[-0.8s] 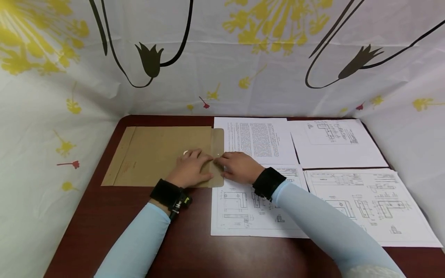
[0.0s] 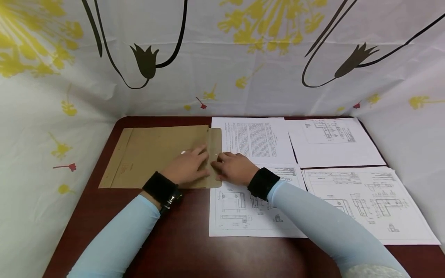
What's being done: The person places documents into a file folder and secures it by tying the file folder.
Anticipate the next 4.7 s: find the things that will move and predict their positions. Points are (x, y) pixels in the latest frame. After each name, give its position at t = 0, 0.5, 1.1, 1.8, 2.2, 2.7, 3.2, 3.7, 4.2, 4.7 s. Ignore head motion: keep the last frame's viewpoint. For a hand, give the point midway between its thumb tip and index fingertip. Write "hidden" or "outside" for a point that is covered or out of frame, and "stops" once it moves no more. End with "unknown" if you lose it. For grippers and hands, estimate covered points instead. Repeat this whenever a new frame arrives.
left hand: (210, 166) (205, 161) (201, 155) (201, 152) (201, 157) (199, 160) (198, 165) stops
right hand: (216, 172) (216, 172) (215, 171) (215, 170) (215, 170) (215, 170) (215, 170) (225, 169) (288, 171) (327, 179)

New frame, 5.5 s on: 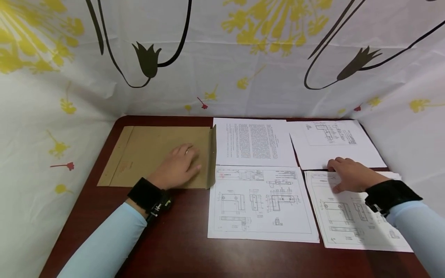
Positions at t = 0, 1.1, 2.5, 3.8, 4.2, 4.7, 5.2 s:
stack of technical drawings: (364, 208) (373, 214) (326, 185) (279, 169) (271, 167) (264, 159) (259, 172)
left hand: (201, 157) (205, 158) (214, 167) (240, 183) (242, 182) (228, 162) (226, 161)
right hand: (334, 183) (342, 178) (331, 149) (305, 140) (300, 143) (300, 151) (305, 149)

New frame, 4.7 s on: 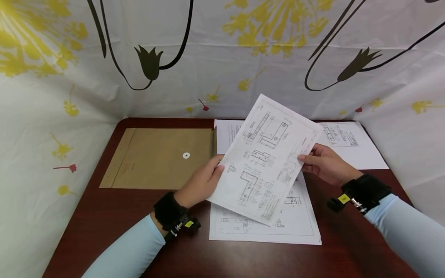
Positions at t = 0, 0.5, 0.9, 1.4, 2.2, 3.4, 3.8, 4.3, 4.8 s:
stack of technical drawings: (264, 159) (259, 172) (261, 170) (260, 157) (255, 153) (253, 157) (260, 152) (260, 154) (256, 154)
left hand: (229, 163) (227, 162) (220, 159) (210, 157) (218, 163) (205, 149) (211, 165) (212, 184) (209, 187)
right hand: (301, 152) (306, 150) (308, 153) (314, 150) (309, 154) (296, 164) (300, 162) (300, 164) (294, 161)

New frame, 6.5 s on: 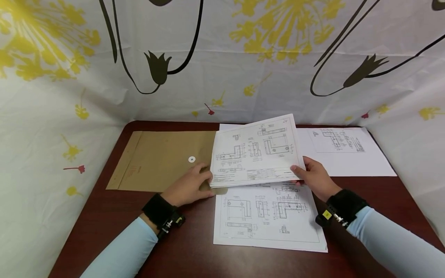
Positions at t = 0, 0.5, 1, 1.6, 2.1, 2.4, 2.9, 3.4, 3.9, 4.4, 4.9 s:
stack of technical drawings: (256, 154) (256, 154) (254, 156) (248, 157) (244, 162) (244, 161) (239, 160) (228, 160) (218, 160) (230, 161) (226, 160)
right hand: (294, 163) (295, 163) (293, 165) (286, 171) (287, 170) (289, 175) (284, 172) (270, 171) (258, 172) (248, 171) (240, 170)

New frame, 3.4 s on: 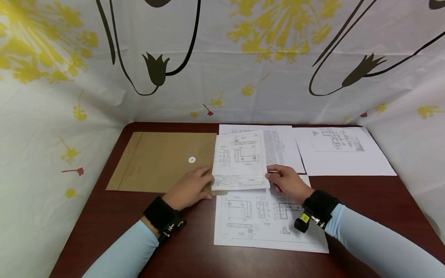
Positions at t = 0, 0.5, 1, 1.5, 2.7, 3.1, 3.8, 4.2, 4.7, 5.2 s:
stack of technical drawings: (226, 161) (216, 161) (228, 162) (224, 161) (217, 160) (215, 159) (212, 185) hidden hidden hidden
right hand: (268, 172) (256, 173) (246, 172) (238, 171) (222, 176) (219, 176) (216, 175) (226, 180) (284, 174) (317, 168)

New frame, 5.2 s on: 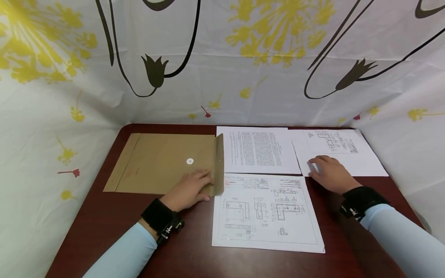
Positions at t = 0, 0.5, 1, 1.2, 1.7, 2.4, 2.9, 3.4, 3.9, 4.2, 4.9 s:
white sheet with a small drawing: (339, 152) (340, 153) (341, 154) (337, 157) (318, 168) (315, 170) (315, 171) (315, 171) (315, 170) (318, 175) (314, 182)
right hand: (313, 169) (317, 168) (327, 161) (324, 161) (293, 181) (323, 158) (324, 154) (322, 154) (322, 154) (328, 158) (333, 160)

